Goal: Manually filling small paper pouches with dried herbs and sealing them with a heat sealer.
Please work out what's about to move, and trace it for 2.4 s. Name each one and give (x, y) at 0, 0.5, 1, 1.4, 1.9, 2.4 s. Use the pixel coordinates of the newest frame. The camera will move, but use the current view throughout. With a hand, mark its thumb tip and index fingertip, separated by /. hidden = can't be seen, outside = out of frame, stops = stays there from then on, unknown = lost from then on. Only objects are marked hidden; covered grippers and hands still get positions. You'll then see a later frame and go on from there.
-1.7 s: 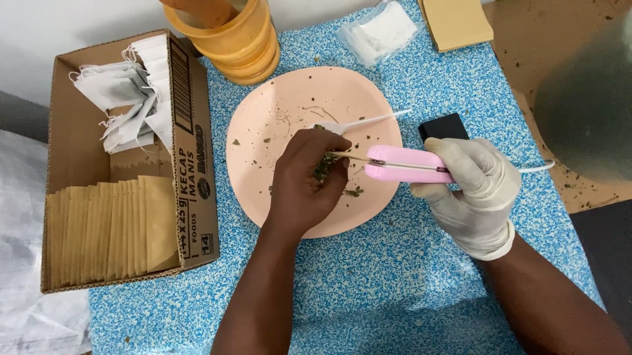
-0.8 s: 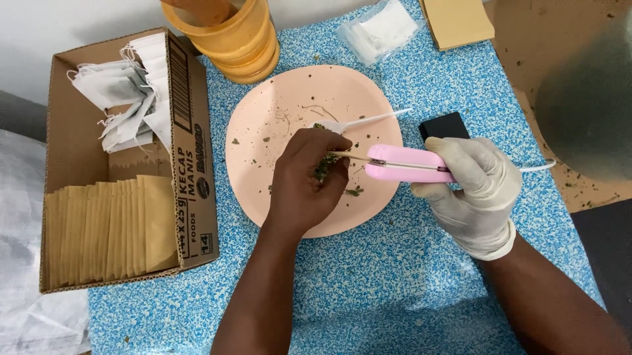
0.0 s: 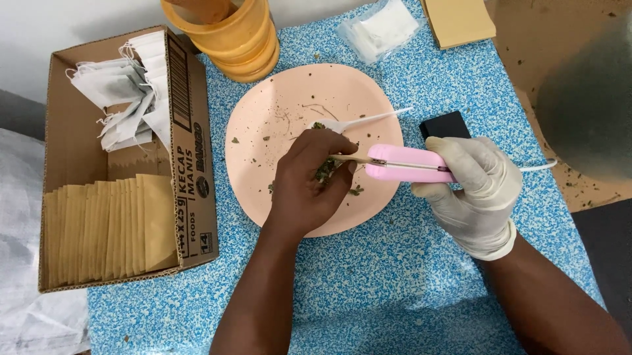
pink heat sealer: (431, 165) (446, 157) (534, 73) (508, 90) (496, 94) (522, 93)
brown paper pouch: (365, 160) (367, 151) (350, 132) (348, 133) (352, 134) (369, 133)
left hand: (350, 163)/(353, 149) (345, 154)/(349, 146) (332, 145)/(329, 130) (333, 144)/(329, 129) (335, 144)/(335, 126) (358, 156)/(351, 140)
right hand: (412, 183)/(433, 143) (434, 170)/(457, 121) (505, 98)/(537, 73) (485, 106)/(509, 94) (472, 109)/(501, 78) (436, 143)/(431, 116)

